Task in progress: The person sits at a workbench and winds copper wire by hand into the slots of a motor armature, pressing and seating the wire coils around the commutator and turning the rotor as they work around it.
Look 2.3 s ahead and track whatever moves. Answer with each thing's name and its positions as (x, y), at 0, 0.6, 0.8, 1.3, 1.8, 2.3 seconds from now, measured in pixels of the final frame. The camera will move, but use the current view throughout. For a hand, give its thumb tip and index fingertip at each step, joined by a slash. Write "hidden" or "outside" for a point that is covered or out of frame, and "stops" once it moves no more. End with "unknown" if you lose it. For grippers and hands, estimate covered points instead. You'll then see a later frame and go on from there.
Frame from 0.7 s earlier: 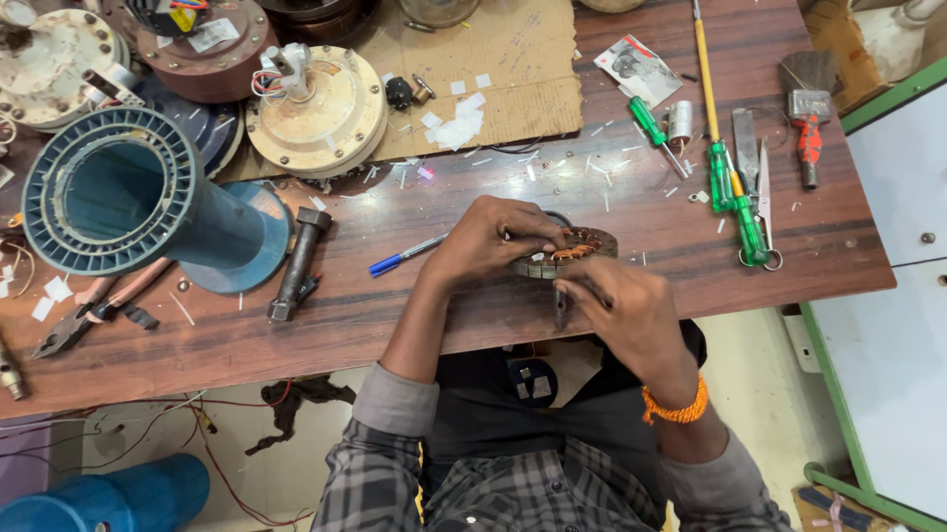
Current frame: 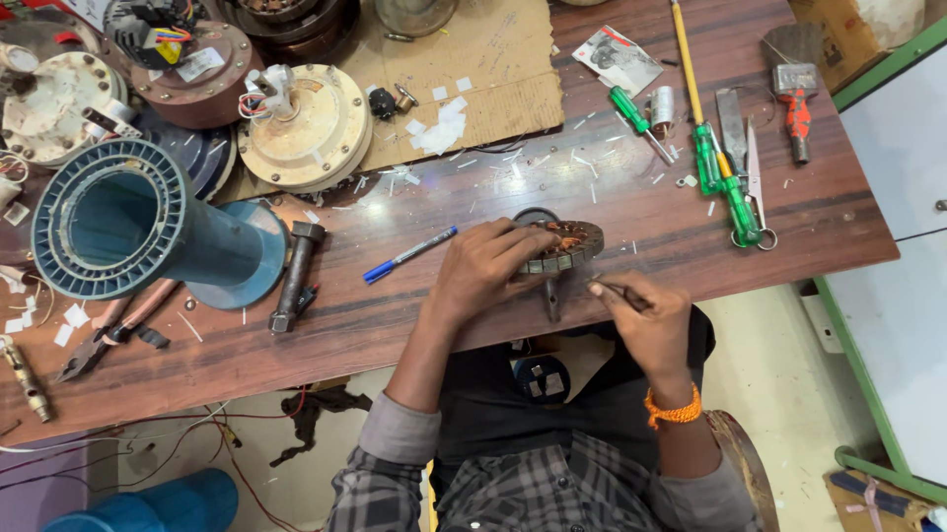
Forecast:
small thin dark metal tool: (627, 296) (610, 239) (602, 225) (604, 224) (587, 288) (578, 305)
left hand: (545, 272)/(552, 235) (553, 272)/(548, 236) (565, 279)/(551, 238) (564, 234)/(560, 216) (538, 247)/(548, 229) (541, 257)/(546, 233)
right hand: (593, 286)/(597, 282) (576, 227)/(587, 221) (568, 218)/(572, 210) (567, 214)/(582, 207) (548, 280)/(559, 268) (555, 292)/(559, 288)

